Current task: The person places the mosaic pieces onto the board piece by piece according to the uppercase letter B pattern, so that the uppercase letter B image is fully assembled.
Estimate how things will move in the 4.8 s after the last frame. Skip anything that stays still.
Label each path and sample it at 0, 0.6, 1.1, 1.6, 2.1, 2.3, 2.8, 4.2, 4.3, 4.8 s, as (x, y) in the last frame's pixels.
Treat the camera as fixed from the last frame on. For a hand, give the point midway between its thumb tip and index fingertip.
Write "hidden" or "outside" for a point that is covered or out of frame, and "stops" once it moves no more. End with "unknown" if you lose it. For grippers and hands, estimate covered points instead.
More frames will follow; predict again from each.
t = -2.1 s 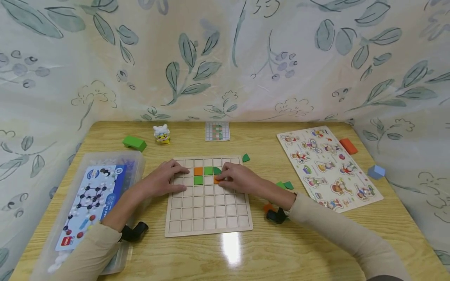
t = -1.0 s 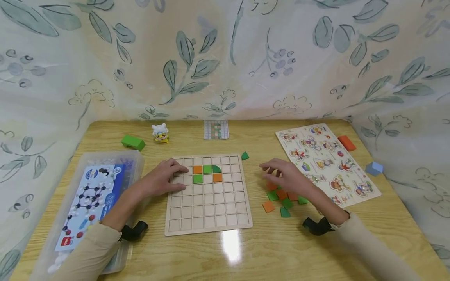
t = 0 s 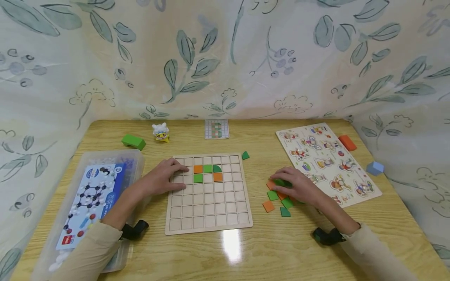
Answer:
orange square tile: (271, 185) (270, 184) (269, 181) (268, 181) (268, 181) (253, 181) (202, 188) (198, 188) stops
right hand: (275, 186) (273, 184) (271, 182) (271, 182) (268, 183) (254, 184) (204, 191) (217, 186) (234, 184) (285, 180)

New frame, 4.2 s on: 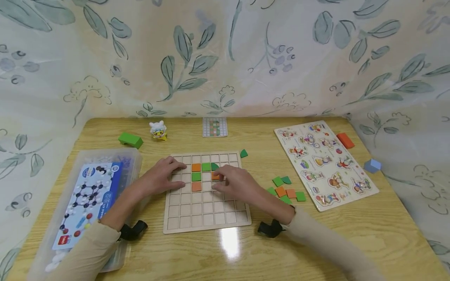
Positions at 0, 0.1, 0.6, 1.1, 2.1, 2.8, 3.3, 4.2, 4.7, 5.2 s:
light green square tile: (278, 181) (278, 181) (278, 181) (278, 181) (278, 181) (276, 179) (276, 174) (250, 185) (230, 189) (208, 186)
right hand: (215, 184) (232, 183) (284, 179) (281, 181) (281, 180) (281, 179) (280, 177) (254, 189) (233, 193) (211, 190)

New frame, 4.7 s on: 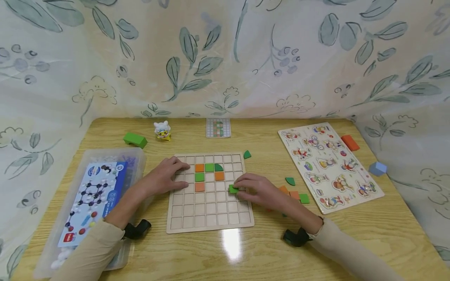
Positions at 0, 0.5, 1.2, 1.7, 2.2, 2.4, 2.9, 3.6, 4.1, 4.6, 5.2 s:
light green square tile: (233, 190) (211, 186) stops
right hand: (236, 194) (214, 190) (211, 190) (211, 189) (212, 190) (214, 190) (247, 153) (248, 154) (247, 154) (248, 154) (250, 157)

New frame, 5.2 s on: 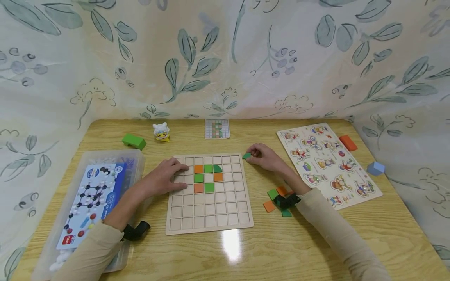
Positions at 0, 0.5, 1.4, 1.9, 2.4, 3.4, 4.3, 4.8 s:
dark green quarter-circle tile: (247, 156) (253, 153) (237, 173) (225, 183) (221, 185) stops
right hand: (249, 157) (253, 155) (236, 168) (225, 184) (221, 187) (218, 188) (271, 179) (294, 181)

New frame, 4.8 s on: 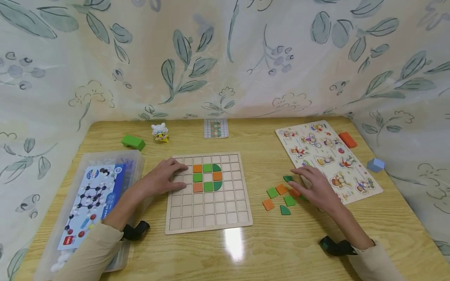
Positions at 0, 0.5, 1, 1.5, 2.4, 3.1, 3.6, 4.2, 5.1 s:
light green square tile: (290, 201) (290, 201) (290, 201) (290, 201) (290, 201) (290, 201) (290, 200) (285, 194) (202, 200)
right hand: (293, 179) (293, 180) (291, 183) (289, 181) (282, 190) (288, 202) (290, 202) (286, 196) (204, 204)

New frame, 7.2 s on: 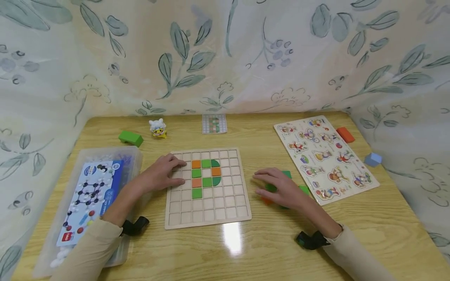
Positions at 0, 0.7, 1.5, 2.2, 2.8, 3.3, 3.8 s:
orange square tile: (293, 187) (293, 187) (293, 187) (294, 188) (293, 189) (268, 191) (221, 200)
right hand: (257, 186) (287, 186) (295, 189) (296, 191) (294, 191) (268, 195) (221, 202)

